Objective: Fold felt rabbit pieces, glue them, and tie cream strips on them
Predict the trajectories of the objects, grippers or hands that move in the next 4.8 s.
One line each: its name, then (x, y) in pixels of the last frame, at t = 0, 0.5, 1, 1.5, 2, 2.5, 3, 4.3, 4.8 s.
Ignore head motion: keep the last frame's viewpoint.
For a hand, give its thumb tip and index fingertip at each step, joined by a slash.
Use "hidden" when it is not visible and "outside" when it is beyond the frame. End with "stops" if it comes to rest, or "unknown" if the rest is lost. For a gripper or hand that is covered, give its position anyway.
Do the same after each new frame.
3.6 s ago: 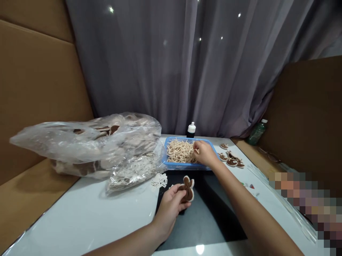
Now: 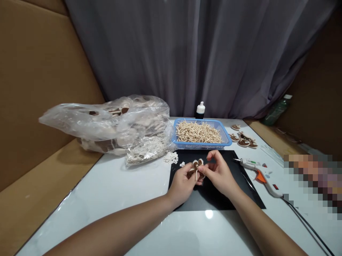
left hand: (202, 171)/(203, 171) (202, 172)/(203, 171) (198, 164)/(200, 169) (196, 162)/(198, 166) (195, 160)/(196, 166) (196, 159)/(194, 166) (198, 162)/(193, 166) (198, 162)/(192, 161) (201, 164)/(193, 155)
right hand: (199, 166)/(209, 160) (199, 166)/(207, 161) (200, 167)/(207, 161) (204, 166)/(205, 160) (212, 167)/(206, 166) (208, 168)/(207, 161) (203, 173)/(199, 173) (207, 169)/(206, 167) (208, 168)/(208, 177)

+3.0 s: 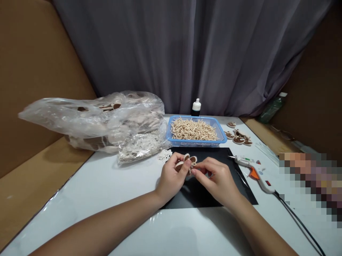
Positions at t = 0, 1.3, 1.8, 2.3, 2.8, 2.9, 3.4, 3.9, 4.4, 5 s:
brown and cream felt rabbit: (189, 164) (189, 165) (190, 166) (190, 167) (190, 165) (189, 163) (188, 169) (184, 170) stops
left hand: (190, 160)/(186, 164) (190, 160)/(185, 159) (193, 163)/(187, 153) (192, 162)/(187, 154) (192, 162)/(186, 154) (190, 159)/(185, 153) (192, 164)/(188, 156) (195, 175)/(201, 170) (196, 176)/(204, 174) (192, 172)/(196, 174)
right hand: (195, 171)/(192, 171) (200, 167)/(198, 165) (201, 166)/(201, 175) (201, 166)/(198, 170) (208, 161)/(204, 163) (216, 154)/(214, 157) (209, 158)/(210, 161) (201, 167)/(195, 161) (200, 171)/(192, 161) (208, 181)/(196, 159)

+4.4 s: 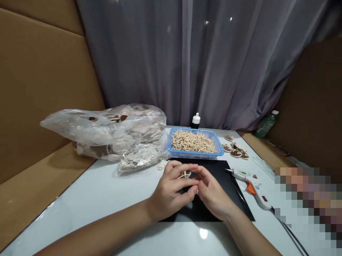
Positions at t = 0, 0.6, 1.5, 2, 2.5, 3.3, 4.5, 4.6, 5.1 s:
brown and cream felt rabbit: (184, 177) (184, 177) (184, 177) (184, 177) (184, 177) (192, 173) (179, 160) stops
cream string bow: (184, 175) (184, 175) (184, 175) (184, 175) (184, 175) (193, 171) (178, 157) (181, 160) (180, 159)
white hot glue gun with orange trigger: (251, 185) (251, 185) (251, 185) (251, 185) (251, 185) (251, 185) (248, 182) (248, 183) (239, 169)
left hand: (194, 186)/(201, 184) (190, 181)/(194, 184) (197, 198)/(206, 198) (181, 180)/(186, 184) unknown
right hand: (198, 181)/(191, 171) (204, 190)/(194, 169) (207, 195)/(195, 171) (213, 192)/(199, 184) (210, 164)/(208, 169) (195, 175)/(197, 168) (247, 188)/(259, 198) (245, 190)/(257, 198) (231, 181)/(229, 172)

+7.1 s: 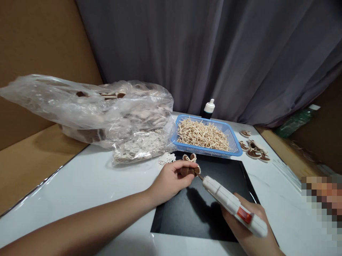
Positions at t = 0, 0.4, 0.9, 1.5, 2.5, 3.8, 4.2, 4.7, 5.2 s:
brown and cream felt rabbit: (190, 166) (190, 166) (189, 165) (190, 166) (189, 166) (188, 162) (189, 165) (182, 162) (174, 141)
cream string bow: (190, 161) (189, 161) (188, 160) (189, 160) (189, 160) (188, 157) (189, 159) (185, 156) (176, 135)
white hot glue gun with orange trigger: (234, 206) (235, 205) (237, 203) (234, 206) (237, 204) (237, 201) (248, 194) (239, 183) (245, 179)
left hand: (194, 177)/(198, 167) (194, 176)/(197, 167) (193, 175)/(196, 166) (193, 176)/(197, 166) (193, 175)/(196, 165) (191, 171)/(194, 164) (193, 174)/(194, 163) (187, 167)/(187, 159) (176, 152)/(177, 139)
right hand: (223, 206)/(233, 220) (224, 207)/(231, 218) (225, 206)/(234, 217) (223, 207)/(233, 219) (227, 206)/(236, 218) (224, 206)/(228, 217) (234, 198)/(222, 198) (229, 181)/(227, 185) (241, 169)/(248, 176)

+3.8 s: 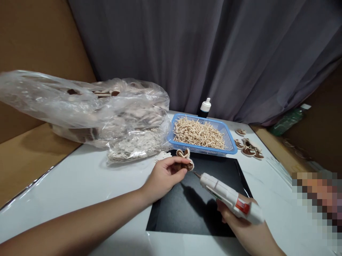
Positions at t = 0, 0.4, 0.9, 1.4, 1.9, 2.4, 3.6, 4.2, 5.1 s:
brown and cream felt rabbit: (184, 161) (184, 164) (178, 161) (169, 140) (173, 153) (182, 163) (188, 169) (188, 169) (190, 166)
cream string bow: (184, 156) (185, 158) (181, 155) (171, 134) (175, 145) (183, 156) (188, 162) (188, 162) (190, 164)
white hot glue gun with orange trigger: (231, 198) (241, 191) (233, 180) (239, 176) (245, 183) stops
small white cutout decoration: hidden hidden hidden (172, 178) (172, 177) hidden (197, 181) (196, 188) (199, 181)
left hand: (187, 170)/(189, 163) (188, 173)/(190, 162) (183, 166)/(183, 158) (171, 151)/(172, 138) (175, 161)/(176, 146) (185, 173)/(189, 159) (192, 180)/(196, 165) (190, 174)/(196, 168) (192, 170)/(189, 174)
right hand: (219, 204)/(223, 214) (228, 195)/(217, 195) (224, 179)/(223, 183) (236, 168)/(243, 174) (173, 174)/(168, 170) (191, 171)/(185, 173) (199, 177)/(215, 169) (201, 180)/(215, 173) (200, 174)/(194, 173)

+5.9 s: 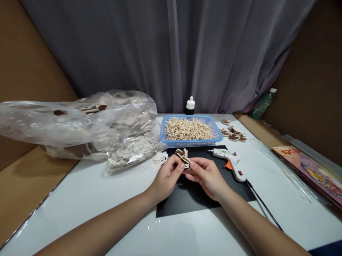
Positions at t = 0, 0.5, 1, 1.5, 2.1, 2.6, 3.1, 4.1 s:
left hand: (184, 164)/(182, 169) (184, 163)/(182, 168) (184, 164)/(182, 169) (184, 166)/(175, 169) (185, 165)/(173, 160) (183, 164)/(168, 158) (182, 165)/(167, 154) (185, 167)/(177, 152)
right hand: (190, 163)/(184, 160) (190, 162)/(183, 161) (187, 165)/(182, 163) (186, 164)/(184, 168) (187, 164)/(188, 169) (188, 163)/(184, 168) (191, 161)/(188, 165) (190, 165)/(191, 172)

